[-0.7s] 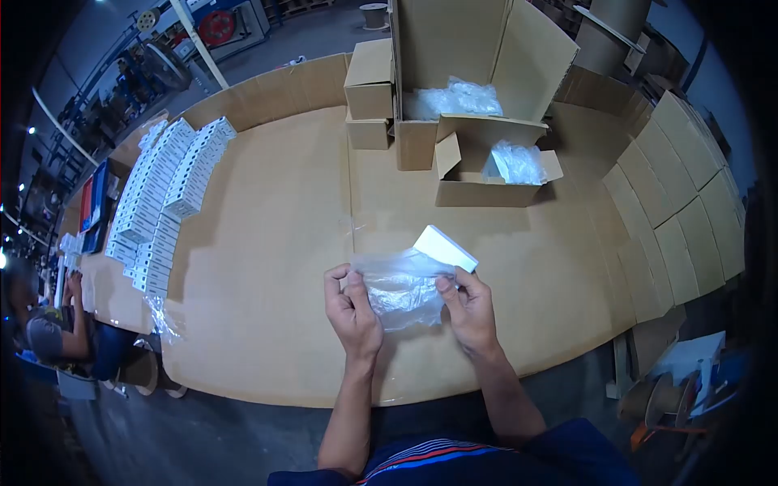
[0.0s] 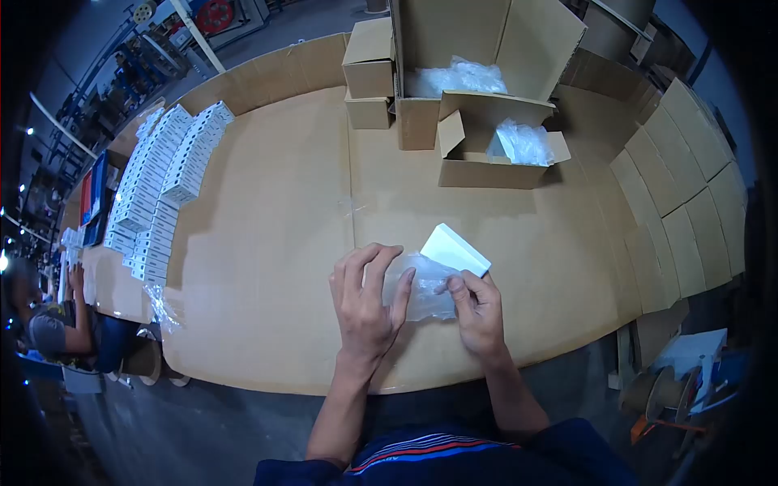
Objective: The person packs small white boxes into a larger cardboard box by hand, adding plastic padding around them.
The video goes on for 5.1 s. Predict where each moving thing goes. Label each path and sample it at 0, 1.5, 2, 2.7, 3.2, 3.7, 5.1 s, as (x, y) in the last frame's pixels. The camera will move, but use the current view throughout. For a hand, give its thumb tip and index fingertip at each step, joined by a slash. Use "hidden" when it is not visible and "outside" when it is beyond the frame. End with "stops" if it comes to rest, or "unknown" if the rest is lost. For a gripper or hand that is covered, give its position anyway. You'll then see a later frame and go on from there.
small white box with logo: (455, 254) (458, 241) (448, 254) (457, 254) (463, 246) (416, 211) (394, 245)
clear plastic bag: (421, 289) (423, 285) (418, 283) (404, 281) (401, 265) (406, 285) (402, 282)
left hand: (407, 270)/(398, 255) (407, 277)/(402, 262) (403, 262)/(392, 276) (356, 222)/(358, 207) (418, 289)/(393, 257) (417, 299)/(398, 268) (370, 271)/(380, 254)
right hand: (451, 279)/(439, 288) (441, 266)/(446, 269) (436, 289)/(442, 288) (438, 281)/(443, 278) (448, 281)/(441, 268) (437, 224)/(466, 189) (416, 222)/(396, 217)

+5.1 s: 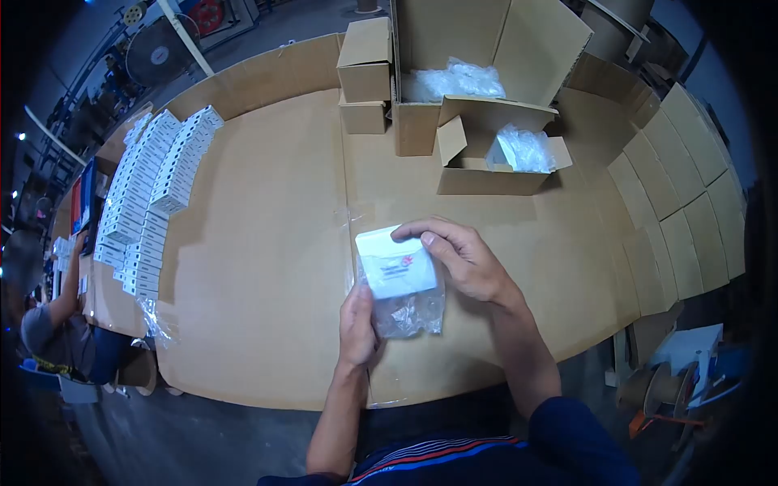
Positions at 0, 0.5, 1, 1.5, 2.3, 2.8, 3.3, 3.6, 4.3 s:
small white box with logo: (396, 261) (410, 256) (418, 271) (421, 280) (415, 283) (428, 278) (534, 139) (522, 124) (503, 148)
clear plastic bag: (404, 298) (412, 279) (415, 262) (419, 272) (410, 275) (427, 278) (531, 135) (521, 121) (505, 145)
left hand: (371, 288)/(381, 268) (372, 273)/(388, 260) (377, 261)/(391, 241) (392, 263)/(406, 261) (380, 263)/(366, 235) (419, 287)/(419, 268) (485, 215)/(485, 181) (497, 194)/(496, 163) (490, 215)/(496, 184)
right hand: (420, 239)/(399, 233) (449, 263)/(448, 255) (450, 263)/(451, 246) (437, 272)/(433, 263) (426, 295)/(422, 270) (446, 292)/(441, 268) (549, 164)/(561, 159) (529, 146)/(540, 139) (501, 158)/(508, 154)

